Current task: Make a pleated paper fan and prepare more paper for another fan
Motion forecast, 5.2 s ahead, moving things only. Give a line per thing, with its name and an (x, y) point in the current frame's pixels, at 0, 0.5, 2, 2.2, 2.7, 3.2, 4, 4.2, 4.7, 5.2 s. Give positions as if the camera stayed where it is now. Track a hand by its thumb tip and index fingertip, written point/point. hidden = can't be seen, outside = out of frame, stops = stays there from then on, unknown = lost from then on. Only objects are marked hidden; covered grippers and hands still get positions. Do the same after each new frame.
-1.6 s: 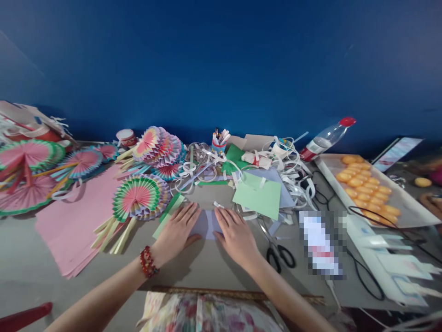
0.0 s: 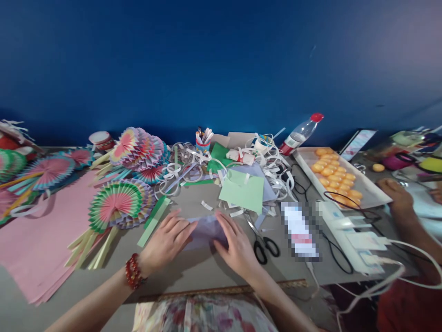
folded lavender paper: (203, 232) (202, 232) (202, 222) (202, 221) (203, 222) (202, 222) (202, 222) (201, 221) (201, 223) (204, 242)
left hand: (189, 234)/(199, 224) (179, 250)/(183, 253) (203, 288)/(203, 240) (202, 289)/(203, 240) (202, 288)/(202, 239) (203, 287)/(202, 240) (204, 291)/(203, 240) (204, 294)/(202, 240) (186, 286)/(187, 241) (167, 268)/(179, 244)
right hand: (220, 237)/(216, 215) (230, 252)/(218, 251) (221, 229)/(223, 234) (220, 229)/(222, 234) (219, 228)/(223, 234) (220, 228)/(222, 232) (224, 231)/(221, 226) (209, 253)/(202, 240) (232, 256)/(223, 240) (218, 231)/(217, 212)

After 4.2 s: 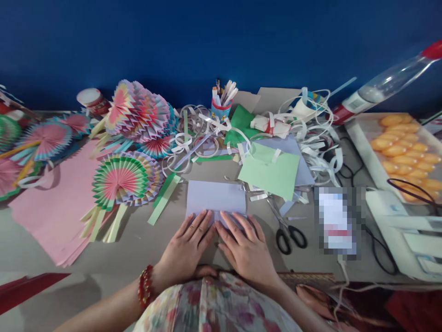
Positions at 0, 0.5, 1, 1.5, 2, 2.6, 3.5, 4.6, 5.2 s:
folded lavender paper: (216, 204) (216, 206) (220, 230) (206, 224) (201, 222) (206, 214) (205, 214) (206, 214) (206, 221)
left hand: (218, 279)/(217, 224) (200, 268)/(200, 225) (179, 250)/(191, 228) (209, 213)/(221, 204) (189, 242)/(195, 237) (182, 219)/(185, 211) (207, 272)/(209, 230) (209, 272)/(209, 230) (210, 275)/(209, 231)
right hand: (225, 241)/(217, 226) (250, 245)/(242, 228) (236, 219)/(236, 198) (227, 243)/(213, 231) (230, 237)/(229, 241) (232, 218)/(236, 225) (228, 214)/(233, 221) (232, 213)/(236, 220) (234, 225)/(226, 218)

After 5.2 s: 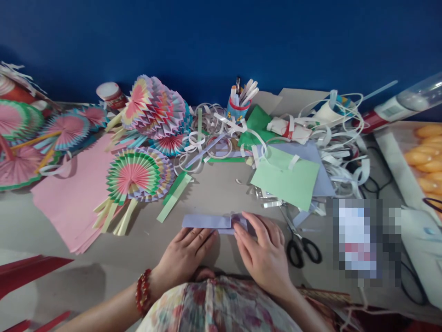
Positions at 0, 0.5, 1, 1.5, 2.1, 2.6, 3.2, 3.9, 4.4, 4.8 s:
folded lavender paper: (214, 223) (216, 221) (215, 223) (215, 222) (220, 220) (220, 219) (221, 219) (222, 223) (225, 217) (225, 219)
light green and lavender paper stack: (286, 177) (286, 177) (286, 177) (286, 177) (286, 177) (286, 177) (286, 177) (286, 177) (306, 144) (294, 165)
left hand: (216, 279)/(216, 233) (216, 283)/(217, 233) (205, 273)/(208, 233) (178, 254)/(186, 232) (208, 240)/(216, 215) (206, 238)/(215, 212) (202, 228)/(216, 220) (197, 226)/(209, 222) (202, 224)/(210, 220) (202, 225)/(212, 220)
right hand: (244, 230)/(235, 223) (222, 247)/(216, 232) (249, 251)/(242, 235) (254, 251)/(242, 238) (255, 252)/(243, 240) (258, 252)/(245, 241) (277, 254)/(263, 241) (299, 232)/(290, 219) (343, 177)/(325, 166) (311, 191)/(307, 189)

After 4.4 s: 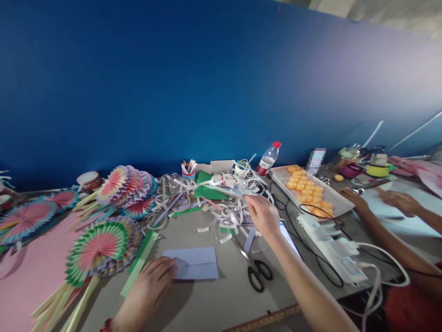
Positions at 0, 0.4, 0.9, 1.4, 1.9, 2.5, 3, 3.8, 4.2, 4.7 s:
folded lavender paper: (191, 264) (192, 266) (192, 268) (189, 272) (192, 269) (192, 269) (192, 270) (196, 266) (195, 262) (195, 260)
small craft knife: hidden hidden hidden (261, 242) (232, 239) (252, 237) (234, 249) (221, 257) (228, 264) (227, 273)
light green and lavender paper stack: (229, 190) (227, 203) stops
left hand: (171, 279)/(178, 273) (171, 281)/(180, 272) (171, 281)/(182, 275) (174, 283)/(178, 283) (184, 281)/(183, 281) (183, 282)/(182, 283) (185, 279)/(181, 282) (190, 266)/(188, 266) (185, 267)/(185, 271) (183, 263)/(192, 255)
right hand: (250, 204)/(242, 200) (244, 220)/(243, 219) (253, 229)/(244, 224) (265, 242)/(260, 236) (229, 245)/(226, 237) (248, 238)/(256, 243) (231, 249)/(230, 252) (222, 262)/(220, 251) (240, 273)/(230, 267) (241, 280)/(229, 271)

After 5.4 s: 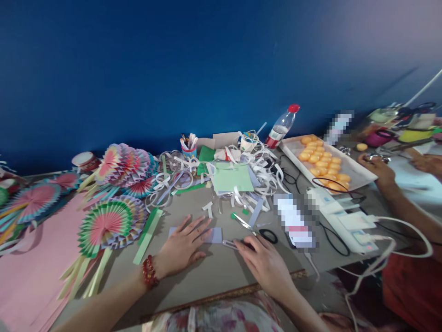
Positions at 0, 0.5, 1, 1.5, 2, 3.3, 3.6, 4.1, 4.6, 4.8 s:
small craft knife: (233, 244) (233, 245) (233, 246) (232, 248) (230, 247) (226, 250) (224, 249) (220, 249) stops
left hand: (205, 255)/(213, 232) (206, 273)/(218, 238) stops
right hand: (245, 251)/(235, 243) (248, 251)/(235, 242) (249, 253)/(235, 244) (246, 256)/(234, 245) (244, 257)/(230, 246) (237, 259)/(224, 248) (234, 259)/(222, 248) (230, 258)/(218, 248) stops

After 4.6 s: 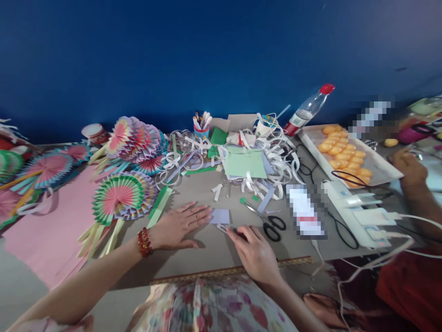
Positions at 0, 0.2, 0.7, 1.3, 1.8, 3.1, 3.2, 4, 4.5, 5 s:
small craft knife: (227, 230) (225, 229) (222, 230) (213, 229) (209, 229) (204, 229) (204, 229) (197, 226) (193, 228) (187, 239)
left hand: (199, 246)/(212, 217) (198, 249)/(213, 217) (198, 250)/(212, 217) (197, 253)/(210, 213) (195, 251)/(209, 210) (184, 216)/(200, 200) (180, 213)/(196, 210) (177, 220)/(192, 220) stops
right hand: (238, 238)/(226, 229) (237, 238)/(225, 228) (233, 238)/(221, 229) (224, 236)/(212, 228) (217, 237)/(208, 228) (214, 236)/(203, 227) (214, 236)/(203, 228) (209, 236)/(200, 229) (205, 237)/(195, 229) (198, 244)/(187, 239)

